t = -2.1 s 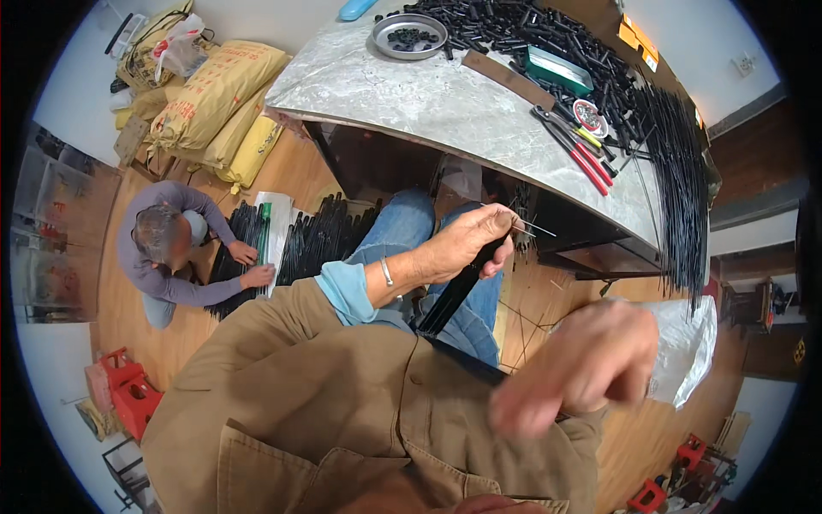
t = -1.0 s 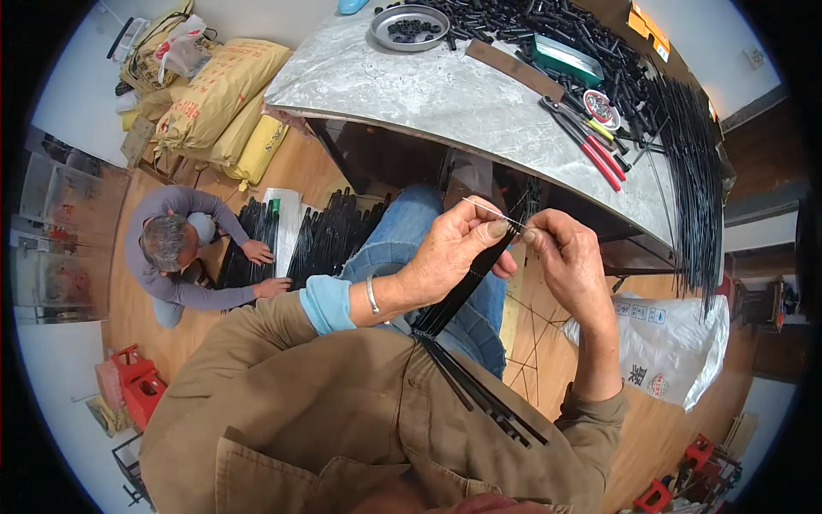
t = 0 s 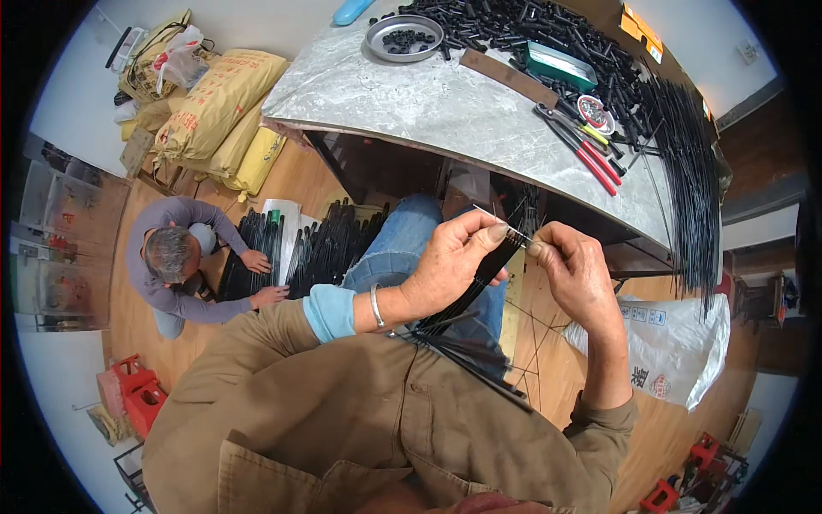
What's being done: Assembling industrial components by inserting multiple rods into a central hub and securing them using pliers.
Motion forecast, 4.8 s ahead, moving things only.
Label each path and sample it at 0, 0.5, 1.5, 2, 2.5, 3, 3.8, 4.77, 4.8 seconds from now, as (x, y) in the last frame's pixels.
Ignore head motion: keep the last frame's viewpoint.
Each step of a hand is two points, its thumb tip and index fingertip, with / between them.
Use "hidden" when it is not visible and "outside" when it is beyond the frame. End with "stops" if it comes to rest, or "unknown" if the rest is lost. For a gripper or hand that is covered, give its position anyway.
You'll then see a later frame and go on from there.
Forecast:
bundle of black rods threaded with wire: (462, 298) (463, 296) (459, 300) (450, 287) (454, 259) (465, 249) (485, 253) (480, 259) (478, 262)
left hand: (504, 230)/(510, 236) (500, 214)/(505, 234) (505, 230)/(506, 231) (484, 212)/(493, 223) (481, 186)/(474, 187) (480, 7)/(461, 4) (497, 36)/(493, 27) (538, 132)/(532, 132) (530, 149)/(525, 150)
right hand: (534, 246)/(545, 250) (533, 247)/(543, 252) (537, 292)/(524, 254) (475, 236)/(468, 220) (476, 212)/(464, 207) (492, 208)/(483, 211) (509, 215)/(495, 224) (505, 216)/(494, 221) (503, 217)/(490, 222)

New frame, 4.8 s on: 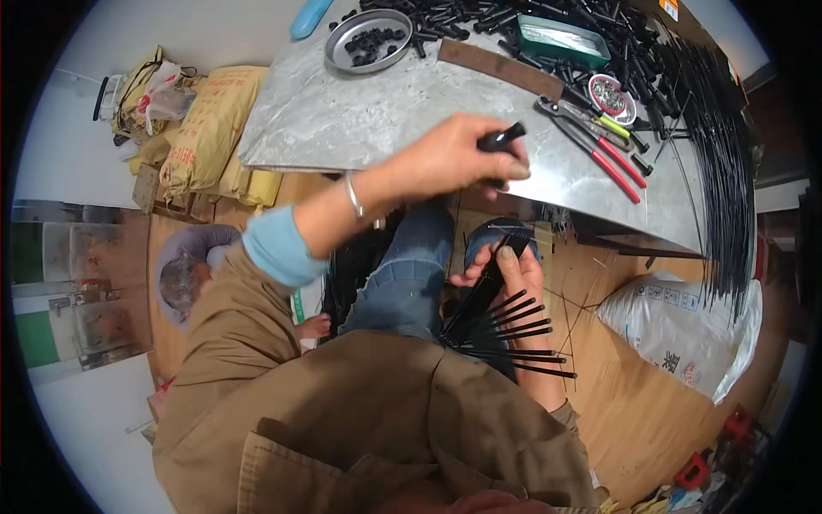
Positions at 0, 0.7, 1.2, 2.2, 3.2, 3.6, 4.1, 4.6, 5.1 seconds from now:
bundle of black rods threaded with wire: (478, 299) (446, 325) (454, 329) (450, 331) (450, 329) stops
black plastic tubular hub: (502, 137) (432, 189) (458, 210) (455, 207) (447, 203) stops
left hand: (524, 173)/(521, 169) (470, 198)/(479, 192) (495, 232)/(498, 226) (490, 232)/(484, 222) (483, 229)/(484, 212) (482, 227)/(483, 212) (478, 225)/(481, 210) (478, 224)/(483, 214) (478, 228)/(481, 219)
right hand: (503, 246)/(489, 253) (460, 276)/(452, 273) (467, 283)/(459, 281) (470, 281)/(453, 283) (474, 279)/(454, 280) (473, 279)/(456, 273) (473, 278)/(457, 272) (473, 275)/(456, 273) (468, 271)/(465, 259)

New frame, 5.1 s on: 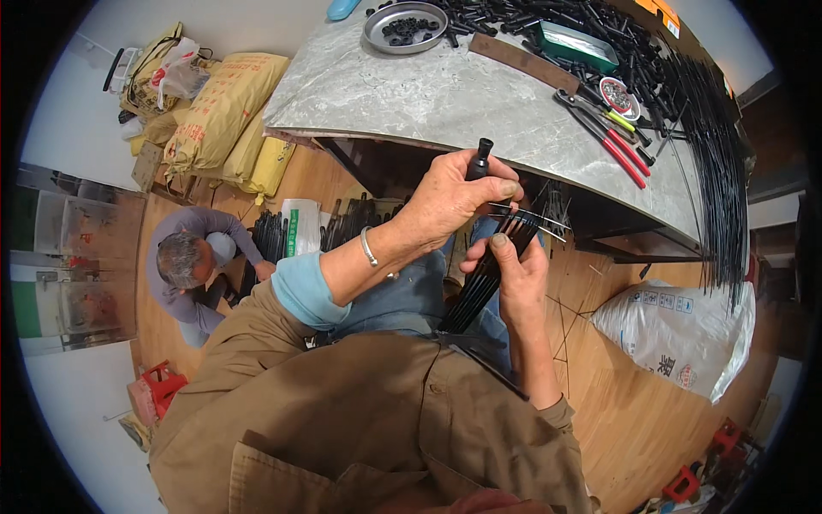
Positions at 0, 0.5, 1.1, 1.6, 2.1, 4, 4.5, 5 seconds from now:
bundle of black rods threaded with wire: (477, 290) (479, 284) (478, 285) (472, 287) (468, 287) (463, 296) (462, 300) (461, 305)
black plastic tubular hub: (479, 161) (464, 195) (457, 192) (465, 192) (460, 192) (501, 147) (493, 149) (500, 171)
small black plastic notch piece: hidden (508, 195) (505, 196) (502, 197) (498, 195) (496, 195) (497, 200) (494, 218)
left hand: (512, 187)/(513, 182) (497, 218)/(500, 201) (485, 214)/(490, 201) (488, 214)/(492, 202) (486, 208)/(490, 200) (499, 139)/(525, 161) (497, 142)/(517, 160) (505, 168)/(519, 185)
right hand: (498, 233)/(492, 226) (497, 232)/(497, 216) (488, 236)/(481, 234) (484, 240)/(476, 234) (478, 234)/(475, 229) (481, 235)/(489, 213) (480, 235)/(484, 222) (484, 234)/(483, 228)

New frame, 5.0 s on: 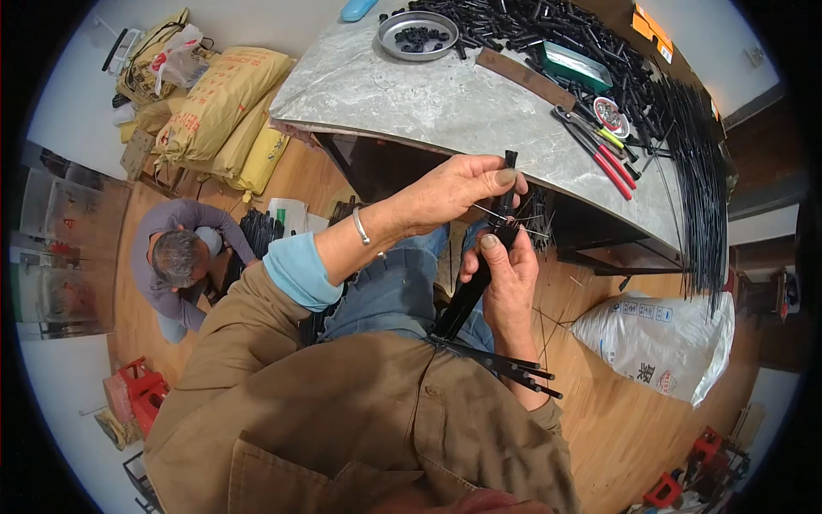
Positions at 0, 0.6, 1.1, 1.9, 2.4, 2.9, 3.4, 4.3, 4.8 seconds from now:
bundle of black rods threaded with wire: (464, 299) (465, 300) (469, 296) (473, 290) (473, 292) (473, 293) (474, 298) (487, 270) (467, 271)
black plastic tubular hub: (506, 176) (506, 182) (508, 182) (510, 193) (510, 191) (511, 188) (519, 200) (529, 185) (513, 166)
left hand: (512, 173)/(521, 190) (513, 184)/(523, 195) (505, 185)/(515, 189) (495, 239)/(507, 216) (492, 235)/(510, 214) (492, 226)/(508, 205) (496, 239)/(513, 218) (510, 297)/(527, 243) (503, 204)/(500, 182)
right hand: (489, 233)/(487, 228) (490, 233)/(489, 226) (490, 231)/(486, 227) (486, 250)/(479, 244) (490, 246)/(480, 230) (483, 249)/(482, 242) (491, 254)/(479, 245) (505, 224)/(506, 209) (492, 212)/(505, 196)

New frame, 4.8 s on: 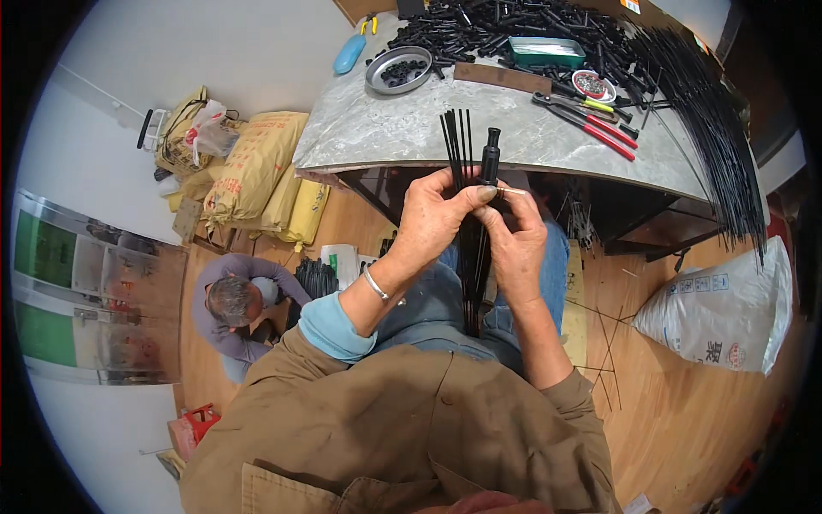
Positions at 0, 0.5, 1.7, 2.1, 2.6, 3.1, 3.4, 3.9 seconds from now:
black plastic tubular hub: (491, 157) (501, 167) (497, 167) (493, 167) (496, 167) (504, 169) (511, 169) (512, 175)
left hand: (489, 193)/(486, 176) (495, 204)/(491, 185) (491, 204)/(488, 182) (496, 203)/(492, 187) (496, 198)/(497, 184) (496, 198)/(503, 187) (500, 196)/(509, 189) (495, 193)/(511, 193)
right hand: (483, 203)/(493, 186) (494, 217)/(497, 225) (489, 214)/(494, 223) (482, 218)/(494, 231) (484, 222)/(498, 238) (491, 219)/(504, 233) (492, 218)/(508, 233) (493, 226)/(510, 237)

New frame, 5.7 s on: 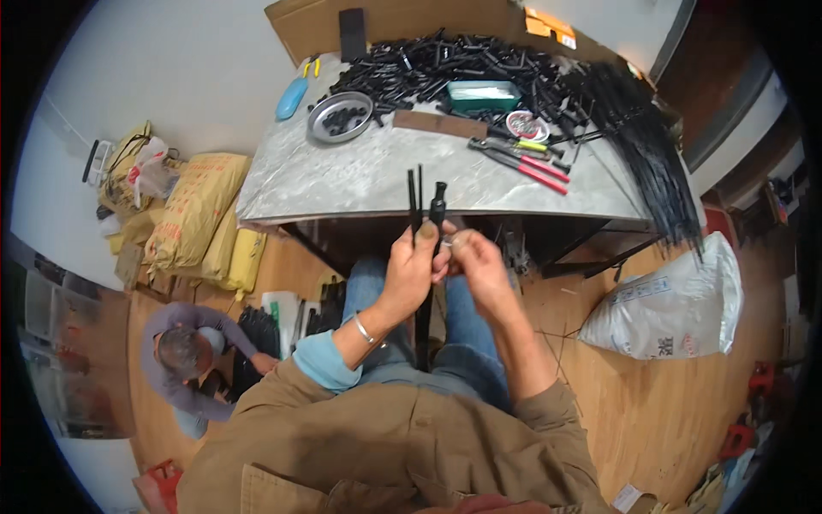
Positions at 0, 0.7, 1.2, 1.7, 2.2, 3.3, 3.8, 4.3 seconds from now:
bundle of black rods threaded with wire: (423, 302) (407, 293) (404, 299) (410, 303) (412, 309) (406, 317) stops
black plastic tubular hub: (438, 206) (410, 205) (410, 198) (424, 203) (431, 216) stops
red-handled pincer pliers: (520, 164) (506, 161) (475, 261) (475, 290) (475, 312) (476, 319) (458, 324) (485, 296)
left hand: (434, 217)/(455, 228) (409, 225)/(430, 247) (408, 215)/(432, 236) (423, 224)/(441, 244) (422, 237)/(444, 262) (421, 243)/(447, 274) (415, 237)/(444, 268) (425, 235)/(447, 261)
right hand: (462, 228)/(452, 240) (507, 173)/(523, 167) (496, 282)/(511, 266) (486, 316)/(491, 307) (492, 339)/(494, 338) (488, 326)/(476, 340) (457, 330)/(458, 354) (491, 319)/(506, 316)

